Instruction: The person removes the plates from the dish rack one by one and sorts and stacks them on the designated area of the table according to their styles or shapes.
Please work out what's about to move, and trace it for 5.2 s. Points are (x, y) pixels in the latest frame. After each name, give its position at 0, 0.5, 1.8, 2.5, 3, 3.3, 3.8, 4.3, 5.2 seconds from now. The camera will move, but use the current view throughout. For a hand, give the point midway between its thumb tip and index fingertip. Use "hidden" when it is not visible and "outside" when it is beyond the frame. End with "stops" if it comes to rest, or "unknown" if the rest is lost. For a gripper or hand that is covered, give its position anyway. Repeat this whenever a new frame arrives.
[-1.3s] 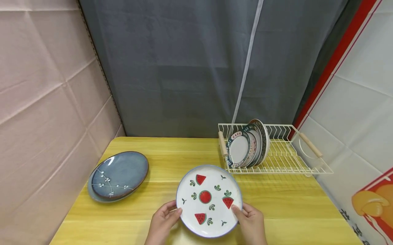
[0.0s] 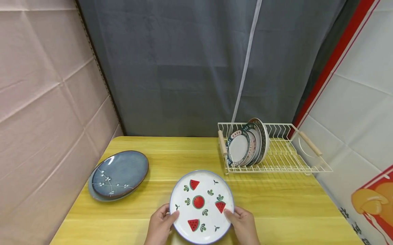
white plate with watermelon pattern: (201, 207) (201, 207) (177, 187) (126, 176) (118, 176) stops
left hand: (178, 211) (178, 211) (157, 200) (115, 195) (108, 192) (104, 192) (111, 196) (116, 199) (152, 198)
right hand: (227, 211) (227, 208) (234, 204) (236, 203) stops

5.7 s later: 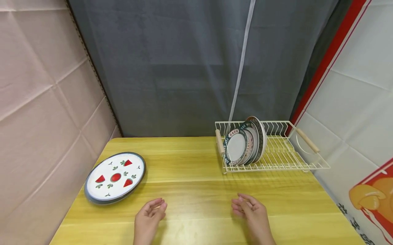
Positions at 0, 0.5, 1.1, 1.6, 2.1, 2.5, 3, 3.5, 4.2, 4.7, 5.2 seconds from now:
brown-rimmed plate with petal pattern: (259, 136) (259, 136) (259, 136) (259, 136) (259, 136) (258, 138) (261, 139) (279, 134) (294, 143) (272, 156) (239, 176)
right hand: (242, 198) (253, 186) (271, 159) (272, 148) (267, 144) (267, 153) (284, 136) (308, 133) (334, 146) (312, 158) (272, 171)

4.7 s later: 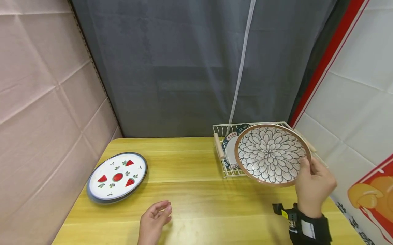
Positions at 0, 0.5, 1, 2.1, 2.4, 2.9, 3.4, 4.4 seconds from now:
brown-rimmed plate with petal pattern: (272, 154) (240, 175) (225, 189) (203, 205) (202, 206) (202, 206) (195, 196) (181, 173)
left hand: (170, 206) (172, 205) (177, 207) (179, 207) (178, 208) (178, 207) (171, 200) (167, 185)
right hand: (310, 157) (272, 169) (254, 181) (231, 197) (229, 198) (231, 198) (238, 195) (241, 194)

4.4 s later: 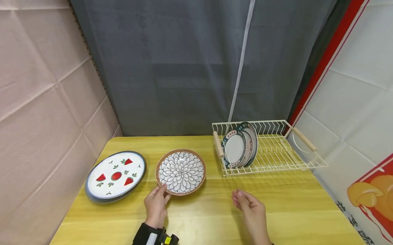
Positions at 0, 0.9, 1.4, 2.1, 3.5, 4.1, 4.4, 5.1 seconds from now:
left hand: (166, 184) (166, 185) (163, 185) (161, 191) (175, 202) (177, 204) stops
right hand: (241, 193) (241, 195) (241, 195) (242, 194) (263, 152) (260, 146) (259, 148) (269, 148)

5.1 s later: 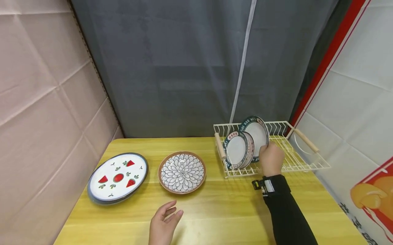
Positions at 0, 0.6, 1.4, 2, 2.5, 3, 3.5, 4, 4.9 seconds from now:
larger teal-rimmed plate with lettering: (254, 139) (277, 125) (258, 147) (232, 169) (212, 188) (206, 195) (205, 199) (204, 199) (194, 189)
right hand: (271, 149) (296, 142) (279, 169) (255, 184) (238, 199) (232, 204) (230, 206) (230, 206) (233, 202)

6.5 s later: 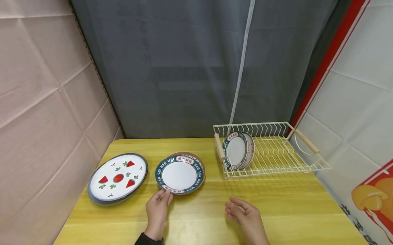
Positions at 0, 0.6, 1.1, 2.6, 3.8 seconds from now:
left hand: (167, 193) (169, 195) (169, 198) (177, 202) (177, 204)
right hand: (233, 205) (233, 205) (236, 202) (262, 150) (260, 152)

